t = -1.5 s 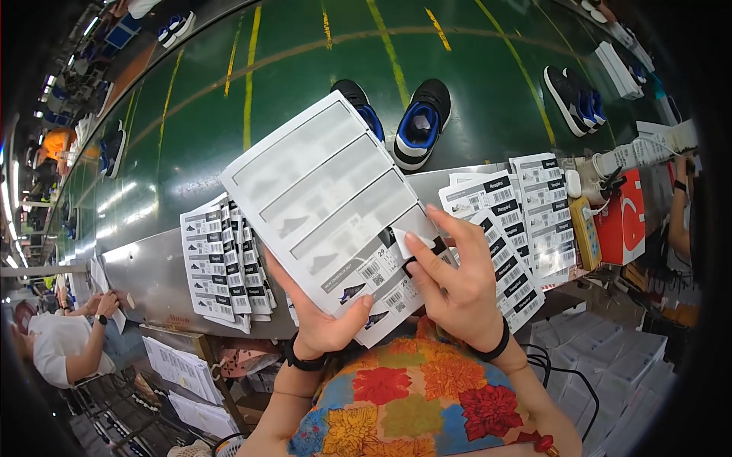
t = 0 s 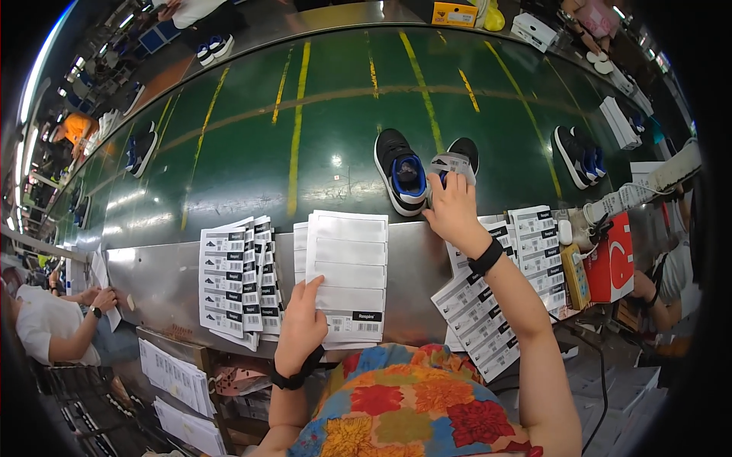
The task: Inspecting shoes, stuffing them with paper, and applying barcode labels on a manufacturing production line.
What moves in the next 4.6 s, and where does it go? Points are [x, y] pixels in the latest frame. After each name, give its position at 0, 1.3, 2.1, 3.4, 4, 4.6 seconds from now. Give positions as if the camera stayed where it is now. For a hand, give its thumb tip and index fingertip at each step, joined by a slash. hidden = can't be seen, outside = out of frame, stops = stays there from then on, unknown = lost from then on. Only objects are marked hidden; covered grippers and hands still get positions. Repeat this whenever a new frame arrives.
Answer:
single barcode label: [453, 167] [423, 130] stops
stack of barcode label sheets: [480, 314] [480, 314] [480, 314] [496, 288] [490, 295] [515, 302]
left hand: [314, 312]/[319, 279] [341, 306]/[328, 276] [345, 317]/[336, 284] [443, 284]/[458, 234] [451, 272]/[449, 240] [450, 272]/[446, 255]
right hand: [427, 208]/[431, 177] [425, 221]/[438, 192] [402, 204]/[408, 176] [514, 323]/[519, 326] [505, 333]/[514, 329] [515, 349]/[523, 340]

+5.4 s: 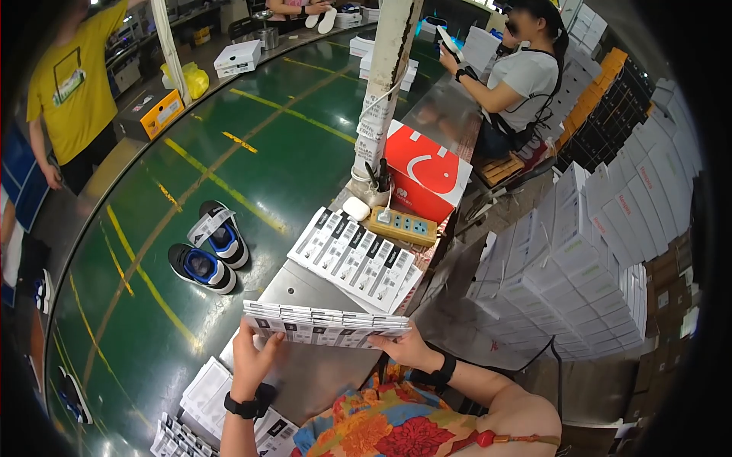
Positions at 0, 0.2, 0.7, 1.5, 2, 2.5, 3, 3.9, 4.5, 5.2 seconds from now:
single barcode label: [209, 225] [209, 225] [209, 225] [227, 207] [186, 217] stops
stack of barcode label sheets: [326, 323] [327, 328] [327, 316] [325, 322] [325, 322] [324, 324] [328, 322] [331, 308] stops
black sneaker with blue lining: [201, 268] [201, 268] [201, 268] [214, 249] [175, 262] stops
black sneaker with blue lining: [224, 234] [224, 234] [224, 234] [237, 215] [195, 233] stops
left hand: [281, 336]/[267, 322] [279, 346]/[261, 328] [280, 307]/[265, 289] [258, 289]/[225, 255] [302, 362]/[290, 332] [260, 347]/[273, 337] [264, 347]/[276, 338] [270, 346]/[280, 336] [266, 350]/[277, 339] [264, 355]/[275, 344]
right hand: [370, 336]/[366, 322] [367, 345]/[366, 332] [381, 337]/[395, 336] [252, 246]/[241, 227] [273, 240]/[263, 220] [359, 332]/[355, 303] [362, 336]/[355, 302] [325, 257]/[325, 226] [298, 387]/[284, 357] [308, 397]/[281, 364]

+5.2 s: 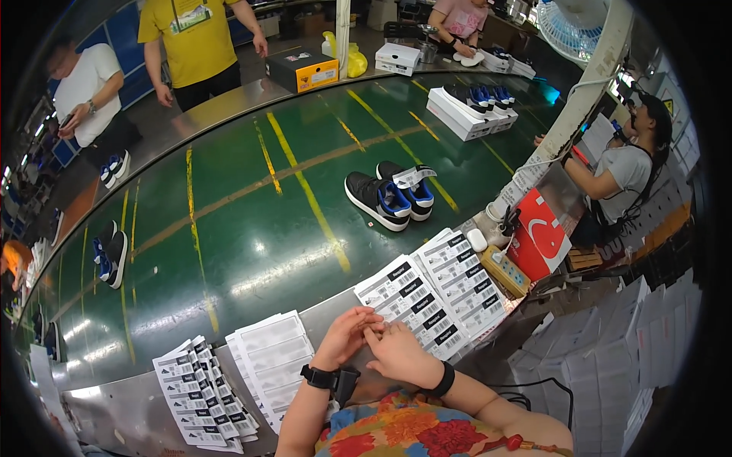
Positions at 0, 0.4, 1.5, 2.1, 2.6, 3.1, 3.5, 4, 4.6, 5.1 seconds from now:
right hand: [372, 365]/[369, 327] [369, 365]/[367, 328] [362, 367]/[360, 330] [357, 367]/[356, 331] [355, 369]/[354, 333] [353, 369]/[353, 335] [351, 369]/[350, 336] [349, 370]/[347, 333] stops

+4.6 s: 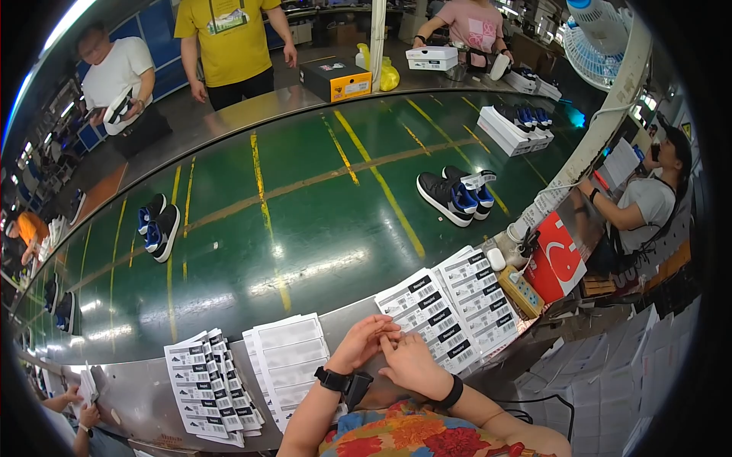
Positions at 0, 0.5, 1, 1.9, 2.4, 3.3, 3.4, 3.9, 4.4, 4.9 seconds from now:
right hand: [384, 371]/[386, 336] [381, 373]/[384, 338] [380, 373]/[381, 337] [379, 374]/[381, 340] [378, 373]/[382, 343] [375, 362]/[386, 322] [379, 360]/[387, 320] [379, 365]/[385, 326] stops

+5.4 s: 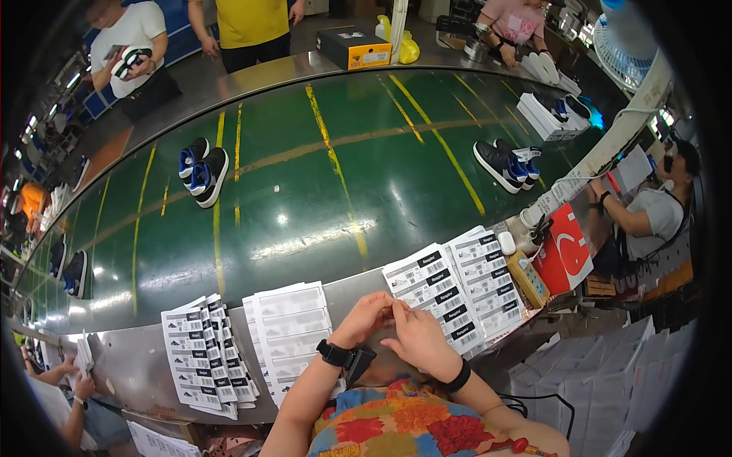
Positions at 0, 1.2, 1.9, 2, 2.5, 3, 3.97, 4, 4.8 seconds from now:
black sneaker with blue lining: [192, 160] [198, 161] [266, 257] [321, 313] [337, 334] [335, 331] [338, 330] [336, 330] [331, 348]
black sneaker with blue lining: [210, 177] [221, 177] [312, 261] [357, 307] [376, 324] [369, 318] [367, 318] [367, 317] [357, 322]
left hand: [390, 298]/[398, 306] [217, 212]/[208, 189] [320, 330]/[307, 305] [361, 378]/[359, 356] [344, 371]/[326, 339] [373, 362]/[376, 330] [338, 319]/[336, 305] [338, 315]/[334, 304] [355, 311]/[354, 299]
right hand: [385, 343]/[396, 302] [389, 340]/[391, 321] [372, 366]/[396, 298] [371, 365]/[401, 301] [408, 351]/[407, 320] [394, 349]/[396, 347] [372, 301]/[374, 299] [369, 297]/[372, 297] [367, 311]/[369, 295]

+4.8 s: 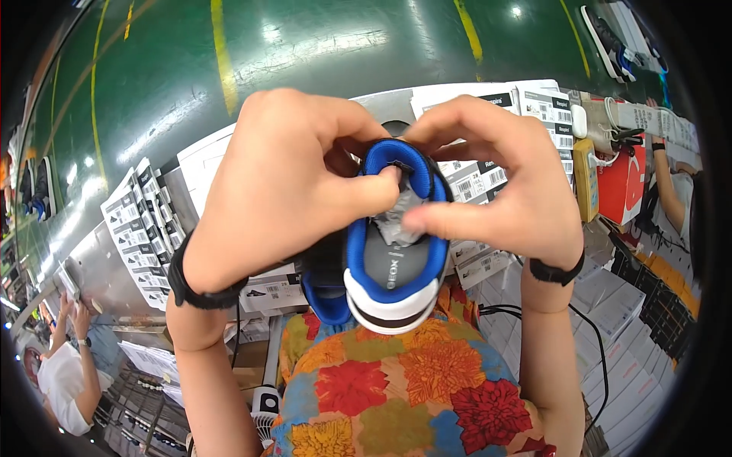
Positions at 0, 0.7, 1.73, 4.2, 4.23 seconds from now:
black sneaker with blue lining: [326, 268] [326, 268] [335, 235] [216, 36] [211, 47]
black sneaker with blue lining: [396, 234] [424, 207] [435, 217] [309, 3] [294, 11]
left hand: [378, 176]/[376, 147] [377, 217]/[376, 165] [317, 155]/[325, 138] [226, 82]/[229, 50] [228, 82]/[228, 52]
right hand: [411, 188]/[415, 149] [457, 171]/[447, 137] [377, 131]/[358, 114] [376, 52]/[383, 24] [357, 50]/[366, 24]

